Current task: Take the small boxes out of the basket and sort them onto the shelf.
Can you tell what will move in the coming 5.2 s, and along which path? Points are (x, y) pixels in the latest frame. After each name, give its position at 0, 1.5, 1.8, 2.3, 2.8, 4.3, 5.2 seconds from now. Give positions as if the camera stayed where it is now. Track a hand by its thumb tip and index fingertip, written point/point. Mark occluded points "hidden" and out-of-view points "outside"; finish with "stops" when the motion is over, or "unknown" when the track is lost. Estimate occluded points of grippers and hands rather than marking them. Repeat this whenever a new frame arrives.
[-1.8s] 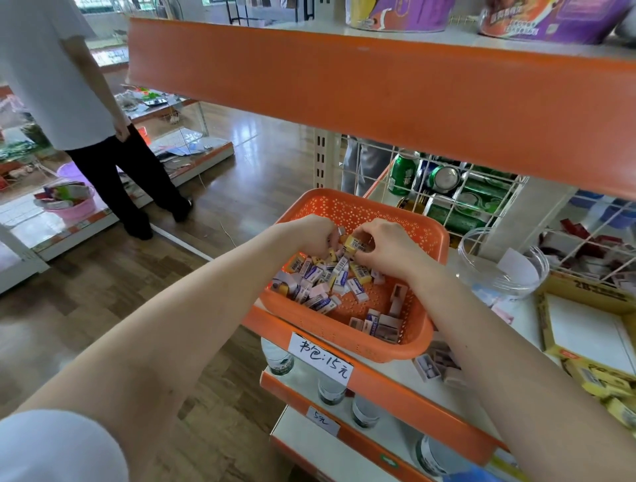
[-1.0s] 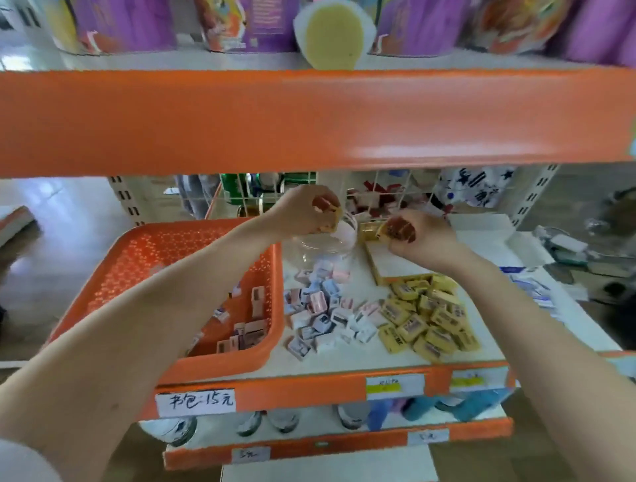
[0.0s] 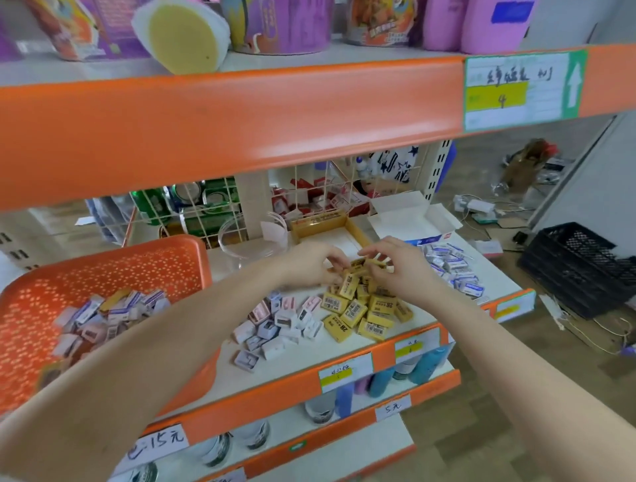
small white and blue box: hidden hidden hidden (130, 278) (344, 234) hidden hidden
small white and blue box: hidden hidden (130, 334) (172, 243) (383, 228) hidden hidden
left hand: (343, 278)/(353, 264) (90, 368)/(90, 346) (83, 369)/(91, 344) (136, 281)/(142, 263) (338, 238)/(345, 232) (266, 242)/(279, 236) (89, 343)/(95, 319)
right hand: (366, 264)/(356, 253) (141, 338)/(119, 339) (132, 340)/(126, 330) (174, 256)/(165, 243) (384, 236)/(384, 228) (300, 247)/(287, 238) (143, 306)/(128, 295)

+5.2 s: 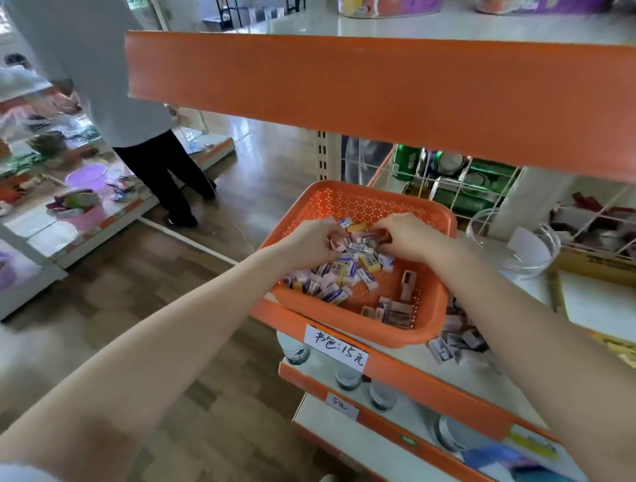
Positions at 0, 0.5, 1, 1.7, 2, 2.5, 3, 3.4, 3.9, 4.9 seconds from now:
small white and blue box: hidden (362, 251) (383, 233) outside outside outside hidden hidden hidden hidden
small white and blue box: hidden (371, 239) (401, 209) outside outside outside hidden hidden hidden hidden
left hand: (338, 251)/(346, 236) (357, 257)/(362, 242) (382, 235)/(384, 226) outside outside outside outside (473, 285)/(482, 262) (336, 265)/(342, 254) (343, 248)/(341, 251)
right hand: (378, 245)/(370, 230) (381, 245)/(377, 239) (396, 205)/(398, 203) outside outside outside outside (555, 298)/(532, 286) (405, 257)/(390, 239) (384, 272)/(394, 264)

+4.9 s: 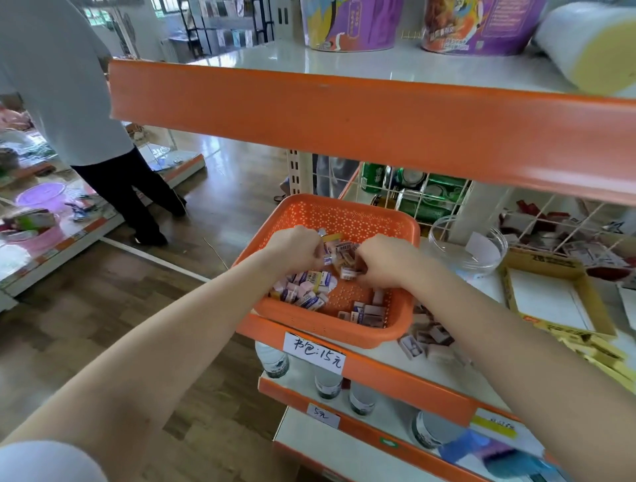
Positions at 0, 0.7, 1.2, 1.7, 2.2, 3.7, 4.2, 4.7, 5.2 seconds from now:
small white and blue box: hidden (534, 273) outside outside outside hidden hidden hidden hidden
small white and blue box: (349, 272) (591, 295) outside outside outside hidden hidden hidden hidden
left hand: (317, 257)/(315, 260) (523, 276)/(512, 265) outside outside outside outside (342, 293)/(359, 275) (305, 253)/(312, 239) (310, 265)/(316, 250)
right hand: (357, 277)/(365, 269) (610, 310)/(608, 303) outside outside outside outside (428, 286)/(410, 272) (373, 249)/(360, 237) (341, 246)/(321, 239)

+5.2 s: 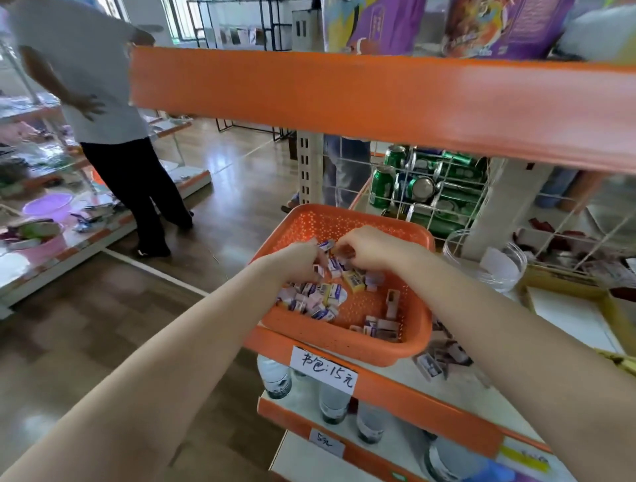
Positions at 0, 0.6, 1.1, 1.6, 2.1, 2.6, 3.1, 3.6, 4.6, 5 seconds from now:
small pink box-shaped sharpener: hidden hidden (316, 237) (317, 240) (363, 222) (459, 310) hidden hidden hidden hidden
small pale pink box-shaped sharpener: hidden hidden hidden (358, 274) (408, 231) (502, 318) hidden hidden hidden hidden
small pink box-shaped sharpener: hidden hidden hidden hidden hidden hidden hidden hidden (327, 285) (446, 270)
small pale blue box-shaped sharpener: hidden hidden hidden hidden hidden hidden hidden hidden (384, 250) (490, 257)
left hand: (320, 276)/(326, 261) (308, 277)/(325, 264) (317, 242)/(321, 216) (317, 246)/(325, 225) (373, 231)/(378, 218) (456, 314)/(470, 296) (406, 253)/(418, 225) (307, 285)/(319, 275) (332, 276)/(338, 277) (444, 264)/(445, 257)
right hand: (352, 257)/(332, 249) (347, 271)/(329, 255) (350, 278)/(339, 266) (358, 277)/(353, 271) (394, 244)/(394, 233) (497, 328)/(487, 312) (462, 269)/(452, 261) (391, 281)/(377, 274) (375, 253)/(369, 251) (481, 260)/(475, 248)

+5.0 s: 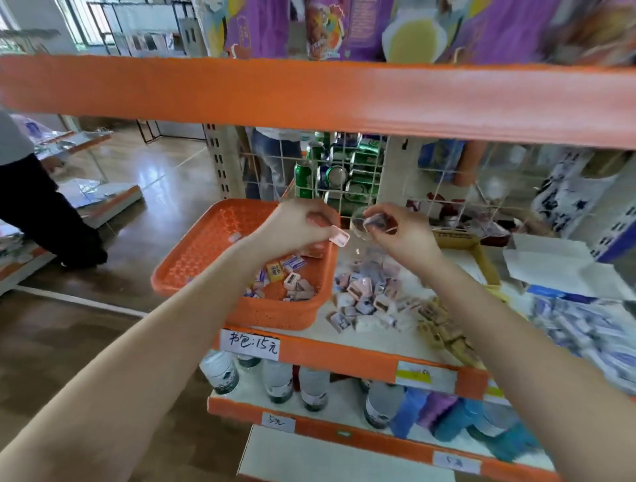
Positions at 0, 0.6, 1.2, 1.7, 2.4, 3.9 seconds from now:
small yellow box: (275, 270) (275, 270) (275, 270) (276, 273) (339, 220) hidden
small yellow box: (248, 278) (248, 278) (248, 278) (252, 275) (304, 213) hidden
left hand: (336, 232)/(337, 226) (352, 252)/(363, 241) (231, 261)/(236, 253) (246, 284)/(251, 265) (316, 217)/(308, 211) (467, 311)/(469, 285)
right hand: (368, 226)/(364, 216) (392, 255)/(378, 239) (283, 252)/(273, 246) (281, 278)/(267, 264) (328, 232)/(324, 204) (513, 316)/(489, 305)

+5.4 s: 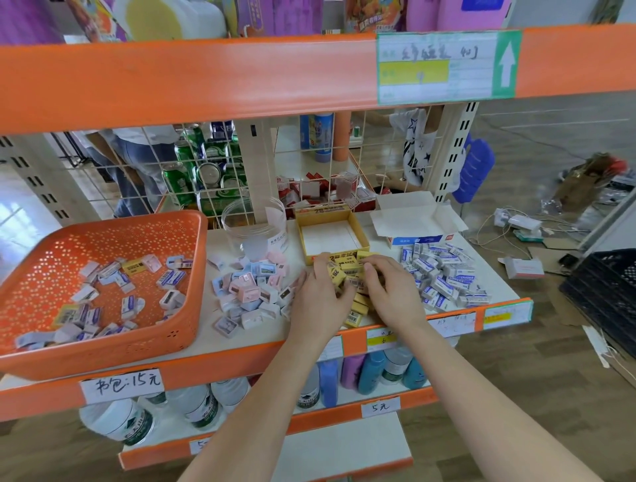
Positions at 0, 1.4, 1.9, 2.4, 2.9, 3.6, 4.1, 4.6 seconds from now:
bunch of small white and blue boxes: hidden hidden hidden (98, 312) (122, 297) (120, 296) (124, 283) (130, 285)
left hand: (348, 279)/(327, 253) (104, 263)/(101, 249) (66, 325)/(84, 314) (98, 335)/(122, 302) (123, 310)/(135, 294) (112, 321)/(140, 289) (112, 283)/(128, 266) (118, 295)/(139, 273)
right hand: (366, 265)/(361, 262) (157, 264)/(135, 247) (160, 330)/(106, 312) (148, 302)/(153, 288) (148, 275)/(144, 274) (139, 319)/(129, 305) (128, 337)/(121, 310) (148, 260)/(135, 258)

